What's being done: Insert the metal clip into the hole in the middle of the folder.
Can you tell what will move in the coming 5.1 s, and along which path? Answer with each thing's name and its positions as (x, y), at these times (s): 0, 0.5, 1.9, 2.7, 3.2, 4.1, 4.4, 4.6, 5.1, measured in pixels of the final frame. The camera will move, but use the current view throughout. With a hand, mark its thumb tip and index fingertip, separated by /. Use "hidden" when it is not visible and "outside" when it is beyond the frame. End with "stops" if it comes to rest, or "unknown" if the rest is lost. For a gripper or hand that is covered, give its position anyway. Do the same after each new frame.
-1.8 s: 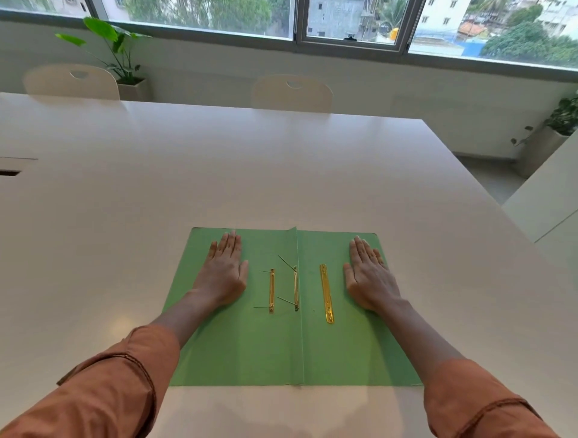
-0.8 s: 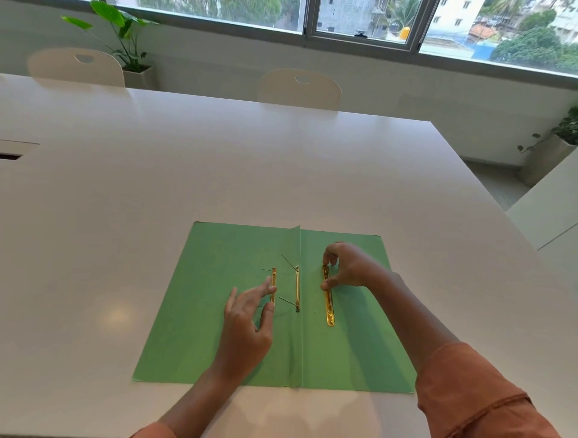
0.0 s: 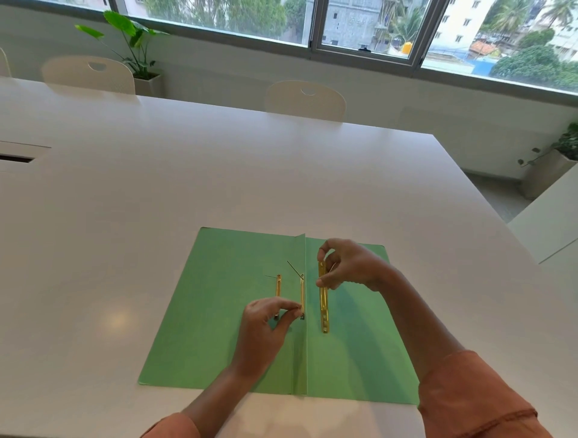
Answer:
flat gold metal clip: (323, 296) (300, 286) (298, 288) (297, 287) (298, 287) (301, 294) (302, 298) stops
left hand: (303, 311)/(301, 307) (298, 314)/(303, 305) (297, 312)/(299, 306) (278, 286)/(283, 274) (296, 274)/(299, 259) (285, 280)/(286, 265) (298, 318)/(301, 296) (308, 327)/(308, 294) (301, 316)/(310, 301)
right hand: (323, 286)/(324, 263) (300, 274)/(299, 251) (298, 274)/(293, 252) (297, 274)/(303, 253) (295, 275)/(298, 253) (294, 281)/(299, 261) (295, 284)/(300, 264) (297, 286)/(300, 267) (306, 277)/(309, 276)

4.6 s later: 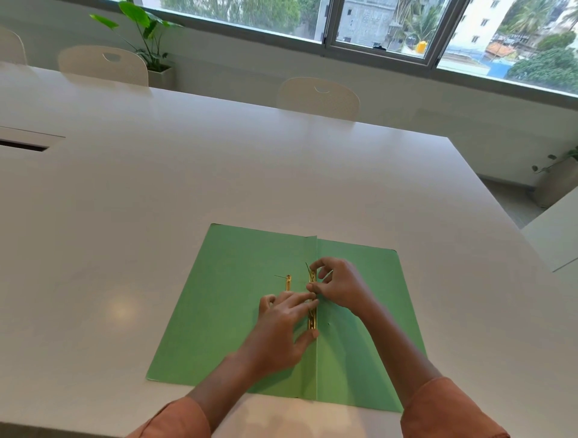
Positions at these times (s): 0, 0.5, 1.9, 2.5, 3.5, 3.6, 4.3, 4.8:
left hand: (319, 331)/(319, 297) (311, 320)/(320, 304) (313, 322)/(316, 300) (314, 321)/(317, 301) (308, 307)/(317, 298) (309, 305)/(316, 296) (317, 305)/(313, 302) (316, 303)/(309, 302)
right hand: (307, 288)/(311, 269) (317, 279)/(320, 279) (317, 275)/(318, 272) (316, 277)/(320, 278) (321, 320)/(334, 309) (313, 319)/(324, 307) (324, 338)/(318, 349) (315, 336)/(311, 341)

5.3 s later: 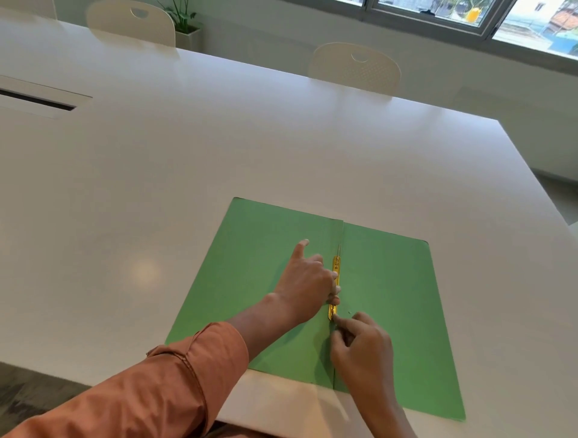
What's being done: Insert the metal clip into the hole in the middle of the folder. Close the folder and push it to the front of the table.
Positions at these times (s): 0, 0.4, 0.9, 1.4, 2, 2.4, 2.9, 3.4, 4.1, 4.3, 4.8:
green paper folder: (326, 298) (326, 298) (326, 298) (326, 298) (326, 298) (322, 300) (325, 300) (349, 303) (401, 313) (396, 313) (395, 315)
left hand: (339, 292)/(332, 287) (339, 294)/(338, 286) (338, 299)/(339, 285) (330, 279)/(334, 265) (230, 198)/(228, 202) (239, 202)/(234, 201) (244, 193)/(237, 197) (279, 129)/(298, 165) (360, 307)/(338, 281) (355, 300)/(330, 274) (366, 310)/(346, 286)
right hand: (337, 334)/(330, 331) (327, 351)/(327, 334) (326, 371)/(324, 338) (322, 368)/(323, 338) (324, 364)/(332, 336) (323, 364)/(331, 339) (325, 362)/(334, 337) (397, 326)/(385, 318) (544, 321)/(476, 311) (464, 341)/(464, 324) (435, 367)/(470, 341)

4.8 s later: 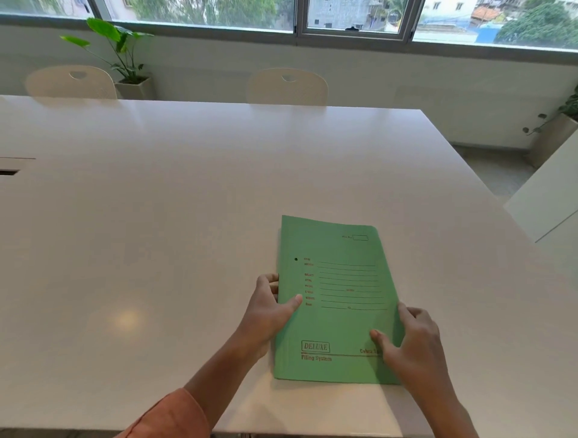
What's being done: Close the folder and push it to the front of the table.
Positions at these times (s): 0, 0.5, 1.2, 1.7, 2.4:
green paper folder: (336, 298) (329, 264) (170, 190) (152, 205) (156, 204)
left hand: (300, 298)/(283, 280) (284, 281)/(270, 248) (147, 206)/(143, 191) (135, 219)/(133, 208) (143, 218)/(124, 200)
right hand: (374, 336)/(401, 305) (373, 303)/(390, 276) (227, 219)/(222, 199) (205, 230)/(206, 220) (195, 223)/(215, 212)

